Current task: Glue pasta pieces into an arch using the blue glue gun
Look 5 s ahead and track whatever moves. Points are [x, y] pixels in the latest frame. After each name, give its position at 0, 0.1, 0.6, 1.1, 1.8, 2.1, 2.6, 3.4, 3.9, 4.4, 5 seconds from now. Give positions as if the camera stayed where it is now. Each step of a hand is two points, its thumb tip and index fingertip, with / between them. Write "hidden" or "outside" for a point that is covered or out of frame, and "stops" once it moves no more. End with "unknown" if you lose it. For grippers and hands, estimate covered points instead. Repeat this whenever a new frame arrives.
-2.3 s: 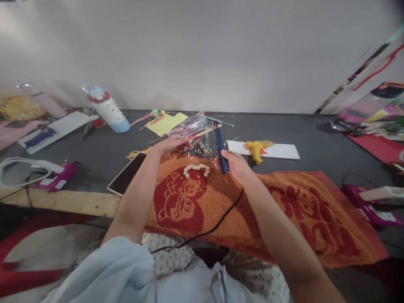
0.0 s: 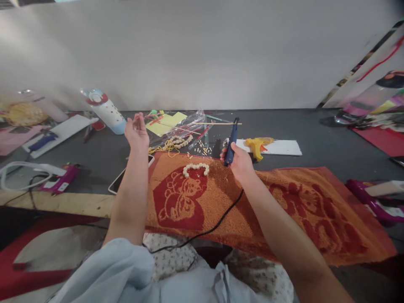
dark blue handled cutter tool: [232, 142] [231, 142] [232, 142] [228, 143] [215, 150] [216, 151] [221, 147] [223, 148] [225, 147] [226, 144] [229, 142]
thin wooden stick: [221, 124] [220, 124] [221, 122] [212, 125] [191, 148] [191, 146] [184, 144] [177, 135] [175, 135] [182, 138] [183, 138]
red and clear stick wrapper: [153, 121] [142, 119] [140, 96] [149, 109] [160, 125] stops
left hand: [129, 118]/[133, 119] [119, 117]/[121, 118] [112, 95]/[112, 97] unknown
right hand: [231, 141]/[229, 147] [230, 141]/[229, 147] [231, 140]/[229, 147] [226, 142]/[226, 149] [213, 153]/[214, 158] [214, 150]/[214, 158] [220, 145]/[219, 153] [221, 143]/[220, 152] [225, 142]/[222, 151] [235, 138]/[225, 149] [244, 134]/[226, 149]

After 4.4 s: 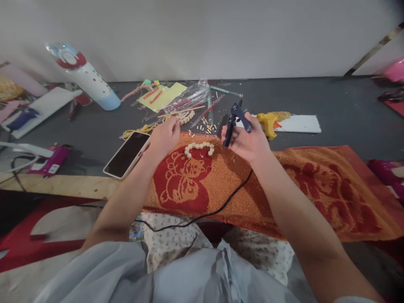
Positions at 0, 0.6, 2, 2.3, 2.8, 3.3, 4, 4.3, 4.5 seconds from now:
dark blue handled cutter tool: [235, 118] [239, 115] [203, 140] [203, 140] [203, 140] [202, 140] [203, 143] stops
thin wooden stick: [181, 112] [182, 112] [165, 120] [165, 121] [165, 121] [167, 120] [177, 113] stops
left hand: [177, 123]/[181, 126] [183, 128]/[184, 131] [178, 128]/[180, 132] [179, 127]/[181, 132] [179, 127]/[181, 133] [180, 126]/[182, 131] [179, 129]/[184, 135] stops
right hand: [246, 110]/[232, 124] [259, 104]/[234, 123] [206, 157]/[199, 137] [207, 157]/[199, 137] [207, 157]/[199, 139] [206, 157]/[198, 146] [204, 159]/[197, 148] [204, 159]/[196, 143] [204, 159]/[196, 139]

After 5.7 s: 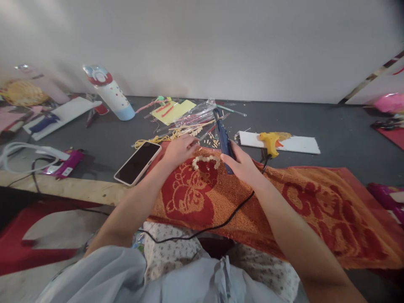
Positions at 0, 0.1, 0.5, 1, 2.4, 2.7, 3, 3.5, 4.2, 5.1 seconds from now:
dark blue handled cutter tool: [223, 141] [222, 140] [221, 142] [215, 147] [214, 145] [212, 145] [207, 146] stops
thin wooden stick: [191, 128] [190, 129] [189, 132] [182, 134] [178, 131] [174, 130] [179, 130] [168, 140] [175, 132] [173, 133]
left hand: [197, 144]/[198, 143] [196, 142]/[197, 141] [194, 146]/[198, 145] [192, 135]/[192, 129] [200, 141]/[197, 145] [215, 152]/[213, 147] [215, 154]/[212, 146] [215, 153]/[210, 147] [216, 159]/[211, 146] [214, 160]/[212, 145]
right hand: [222, 155]/[219, 147] [221, 155]/[219, 146] [220, 157]/[218, 145] [215, 162]/[212, 146] [214, 161]/[208, 146] [212, 163]/[206, 145] [207, 168]/[201, 149] [209, 168]/[202, 151] [208, 168]/[201, 155] [206, 168]/[202, 155]

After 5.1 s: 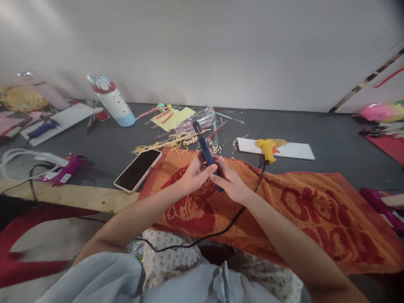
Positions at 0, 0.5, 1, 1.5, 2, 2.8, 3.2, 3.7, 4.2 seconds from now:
dark blue handled cutter tool: [206, 154] [209, 155] [211, 156] [213, 157] [213, 155] [214, 155] [214, 155] [216, 149] [209, 153]
thin wooden stick: [175, 140] [174, 142] [173, 144] [163, 156] [162, 157] [164, 156] [170, 149] [181, 137] [176, 142]
left hand: [215, 166]/[213, 151] [200, 153]/[203, 145] [184, 145]/[191, 137] [182, 146]/[194, 140] [183, 145]/[193, 138] [183, 146]/[192, 143] [183, 146]/[190, 146] [206, 153]/[202, 155] [217, 162]/[214, 154]

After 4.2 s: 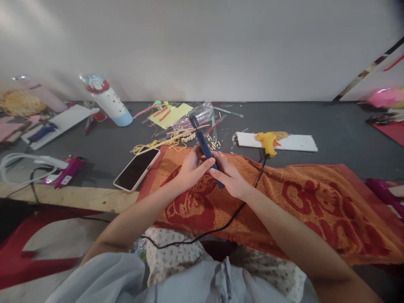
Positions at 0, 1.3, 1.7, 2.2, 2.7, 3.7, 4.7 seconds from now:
thin wooden stick: [171, 140] [172, 141] [170, 146] [167, 147] [169, 144] [169, 149] [170, 149]
left hand: [214, 159]/[211, 150] [187, 141]/[188, 136] [183, 141]/[188, 139] [186, 139]/[189, 144] [188, 139]/[189, 148] [188, 141]/[190, 145] [189, 140]/[190, 143]
right hand: [209, 168]/[201, 153] [210, 166]/[206, 154] [209, 171]/[202, 160] [211, 175]/[203, 155] [211, 173]/[209, 154] [214, 175]/[210, 151] [215, 173]/[211, 152]

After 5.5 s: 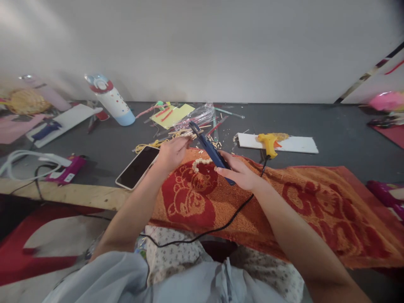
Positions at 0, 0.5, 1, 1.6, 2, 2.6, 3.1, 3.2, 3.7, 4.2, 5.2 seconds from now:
thin wooden stick: [172, 147] [173, 144] [173, 140] [173, 135] [173, 135] [172, 143] [170, 147] [170, 146] [170, 146] [168, 147] [76, 185]
left hand: [185, 142]/[189, 149] [190, 140]/[191, 139] [213, 159]/[208, 152] [215, 158]/[216, 149] [214, 157]/[217, 151] [186, 138]/[188, 136] [182, 138]/[189, 137] [182, 138]/[188, 137] [183, 139]/[188, 139] [185, 138]/[187, 140] [108, 165]/[108, 166]

